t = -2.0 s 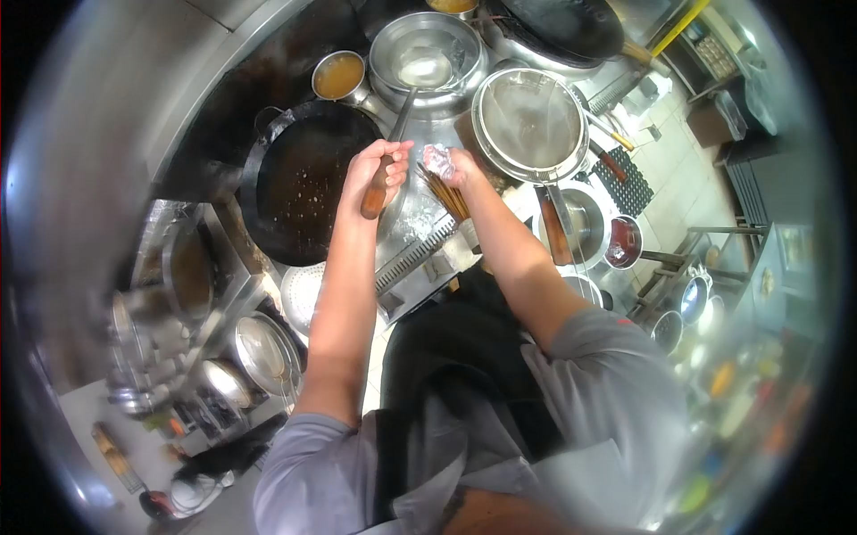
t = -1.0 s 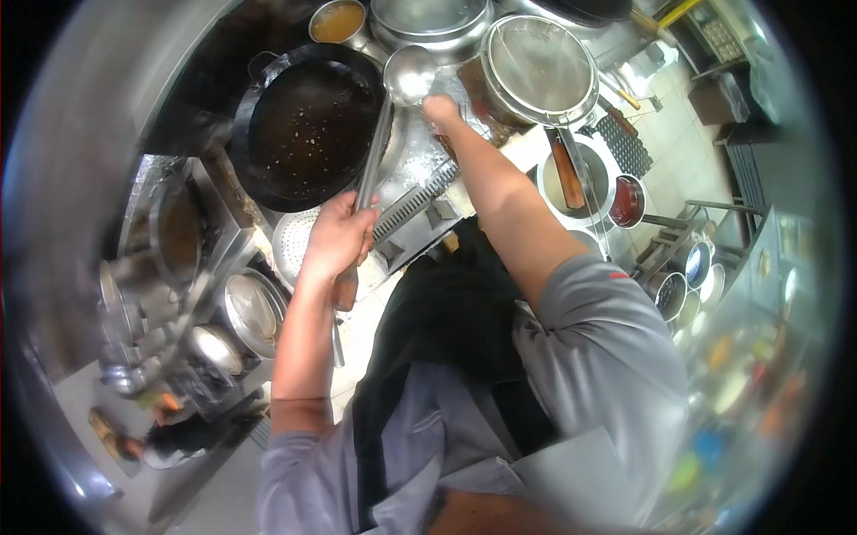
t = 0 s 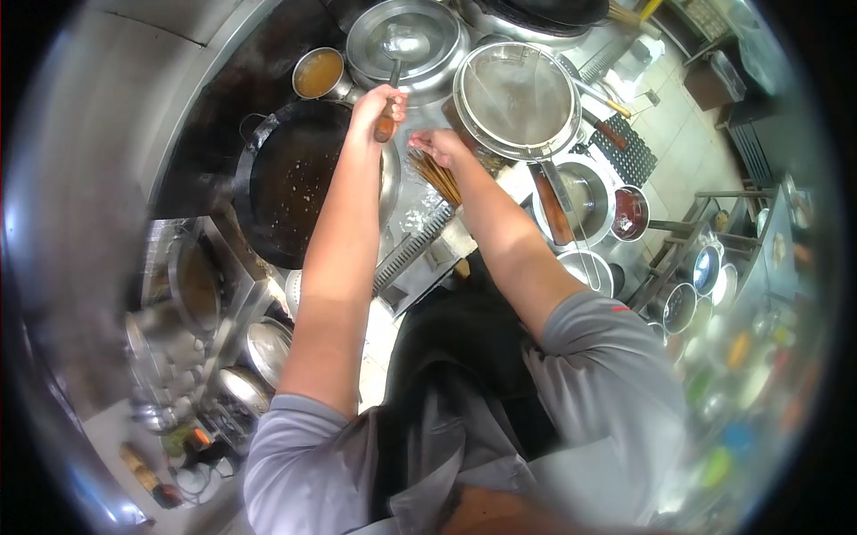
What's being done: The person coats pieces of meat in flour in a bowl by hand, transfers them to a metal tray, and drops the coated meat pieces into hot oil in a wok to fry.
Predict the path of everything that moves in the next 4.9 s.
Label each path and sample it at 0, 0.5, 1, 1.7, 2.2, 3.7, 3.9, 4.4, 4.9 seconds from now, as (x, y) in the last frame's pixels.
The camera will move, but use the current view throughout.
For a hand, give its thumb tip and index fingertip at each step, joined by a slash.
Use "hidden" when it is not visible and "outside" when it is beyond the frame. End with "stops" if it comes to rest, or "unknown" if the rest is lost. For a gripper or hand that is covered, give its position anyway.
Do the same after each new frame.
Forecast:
steel ladle with wooden handle: (394, 78) (378, 114) (366, 202) (360, 172) (377, 90) (352, 228) (362, 225) (454, 185) (495, 178)
left hand: (400, 91)/(405, 95) (362, 137)/(386, 137) (351, 254)/(369, 247) (364, 220)/(364, 226) (386, 106)/(388, 113) (345, 286)/(349, 281) (355, 280)/(356, 274) (478, 224)/(452, 213) (500, 260)/(477, 232)
right hand: (421, 131)/(415, 133) (419, 120)/(418, 126) (419, 127)/(415, 123) (410, 141)/(416, 130) (419, 107)/(418, 111) (413, 153)/(409, 156) (409, 165)/(408, 170) (406, 225)/(412, 230) (450, 250)/(447, 240)

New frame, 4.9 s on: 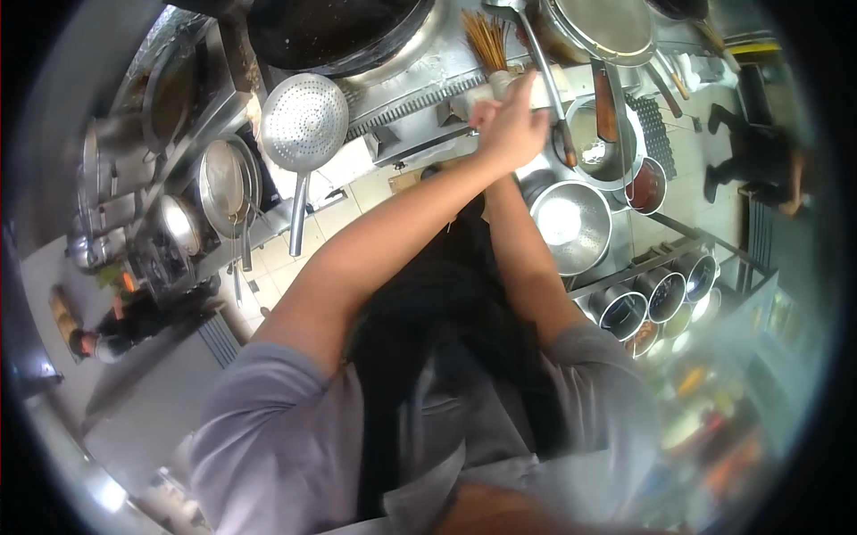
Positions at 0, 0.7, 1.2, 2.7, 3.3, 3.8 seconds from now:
white cloth: hidden (434, 181) (443, 157) hidden (430, 208) hidden
rectangular metal tray of floured meat: hidden hidden hidden (496, 446) (477, 419) (418, 242)
left hand: (542, 114)/(529, 75) (431, 179)/(432, 179) (427, 156)/(439, 168) (491, 440)/(484, 422) (490, 397)/(481, 391) (355, 221)/(374, 221)
right hand: (473, 107)/(473, 97) (434, 169)/(421, 181) (432, 151)/(442, 165) (484, 478)/(485, 474) (458, 459)/(463, 459) (488, 300)/(502, 291)

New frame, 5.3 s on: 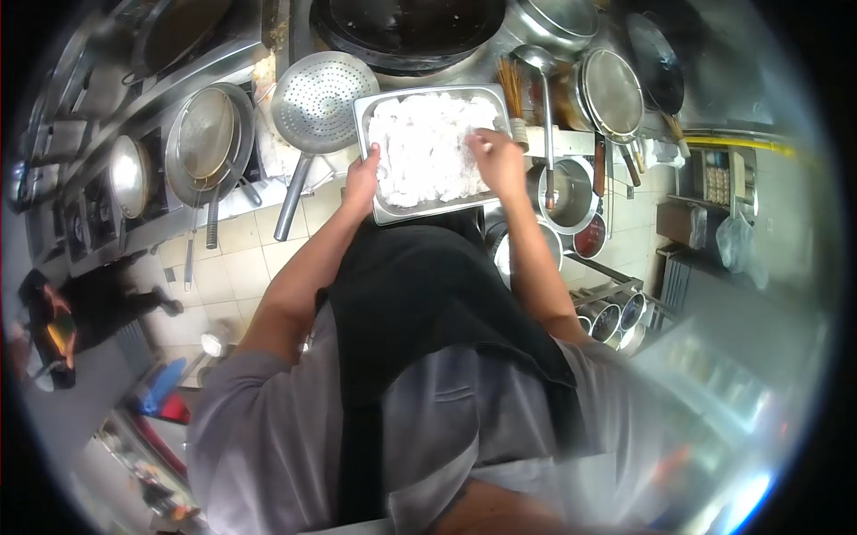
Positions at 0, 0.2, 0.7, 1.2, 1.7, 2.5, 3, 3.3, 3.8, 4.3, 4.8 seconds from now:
flour-coated meat piece: hidden (473, 130) (491, 117) (503, 38) (474, 12) (462, 5) stops
handful of flour-coated meat: hidden hidden hidden hidden hidden (477, 112) (501, 114) (484, 125) (485, 103) (498, 40) (468, 16)
right hand: (476, 142)/(481, 137) (468, 126)/(476, 123) (504, 90)/(493, 99) (488, 38)/(494, 49) outside (476, 120)/(485, 110) (523, 87)/(495, 87) (486, 90)/(470, 111) (489, 72)/(479, 97) (495, 28)/(493, 25) (462, 14)/(472, 2)

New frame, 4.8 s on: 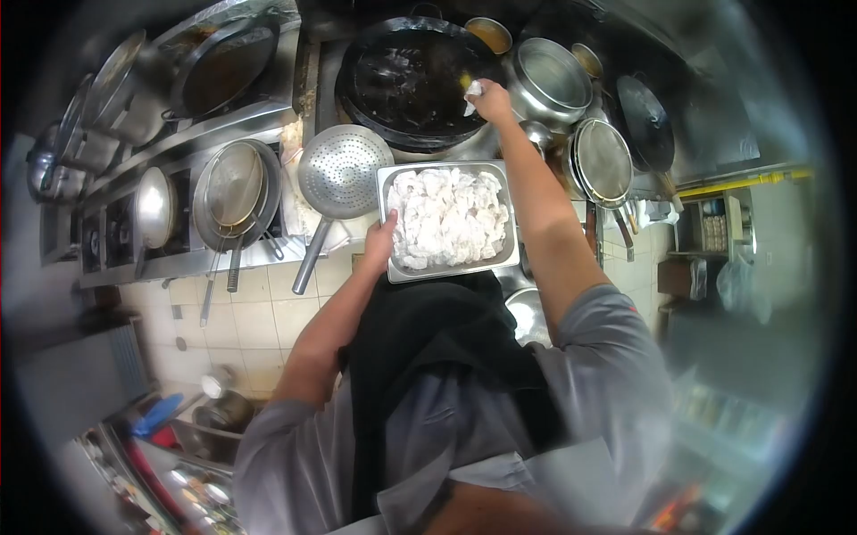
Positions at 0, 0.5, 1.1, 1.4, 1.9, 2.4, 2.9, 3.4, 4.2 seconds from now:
handful of flour-coated meat: hidden hidden hidden hidden hidden hidden hidden (449, 216) (469, 206)
right hand: (468, 96)/(477, 84) (485, 77)/(483, 67) (484, 196)/(483, 182) (498, 181)/(490, 174) (476, 204)/(464, 192) (482, 196)/(480, 180) (490, 191)/(487, 192) (455, 228)/(446, 220) (474, 193)/(454, 186)

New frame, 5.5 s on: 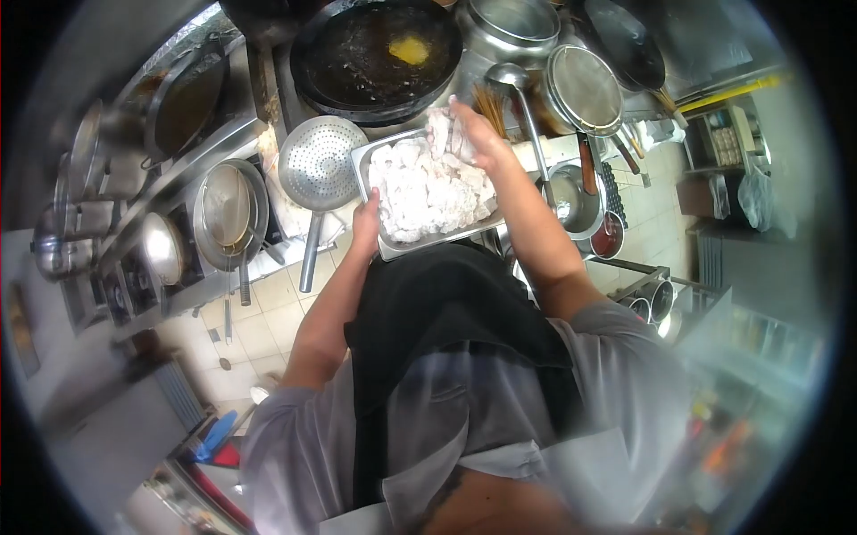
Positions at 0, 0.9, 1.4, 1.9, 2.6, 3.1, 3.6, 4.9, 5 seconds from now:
handful of flour-coated meat: (449, 136) (438, 30) (417, 37) (417, 37) hidden hidden hidden hidden hidden
handful of flour-coated meat: hidden hidden hidden (408, 153) (439, 125) (426, 75) hidden hidden hidden
right hand: (456, 99)/(438, 115) (433, 37)/(434, 29) (424, 5)/(428, 3) (406, 160)/(415, 147) (434, 99)/(430, 125) (421, 62)/(417, 67) (421, 50)/(431, 48) (467, 130)/(431, 130) (468, 118)/(427, 124)

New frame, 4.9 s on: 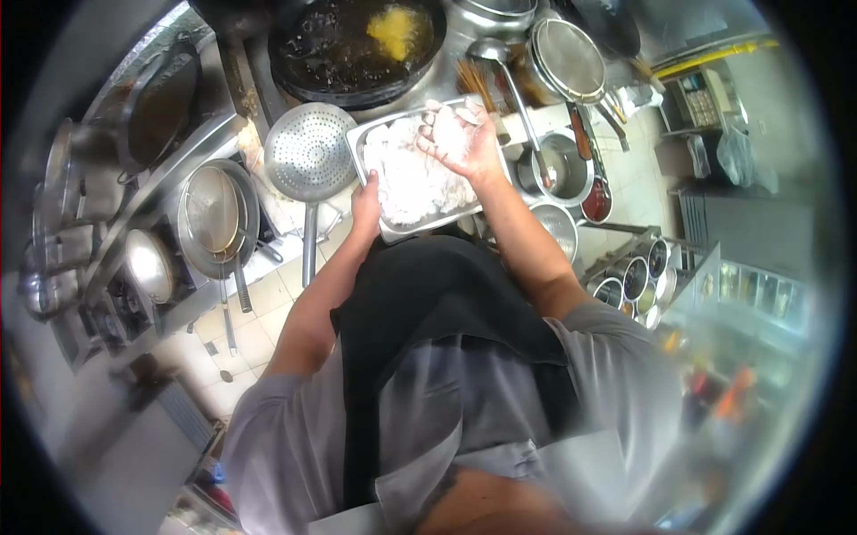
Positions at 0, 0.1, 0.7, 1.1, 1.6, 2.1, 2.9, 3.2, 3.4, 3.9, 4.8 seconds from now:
handful of flour-coated meat: (450, 135) (450, 127) (440, 120) (436, 69) (404, 41) (377, 53) hidden hidden hidden hidden hidden
right hand: (471, 103)/(434, 105) (471, 91)/(432, 98) (422, 94)/(429, 115) (423, 32)/(428, 62) (392, 20)/(387, 31) (367, 35)/(374, 29) (414, 156)/(407, 144) (428, 138)/(429, 138) (437, 113)/(432, 120) (428, 135)/(431, 127) (437, 87)/(437, 105)

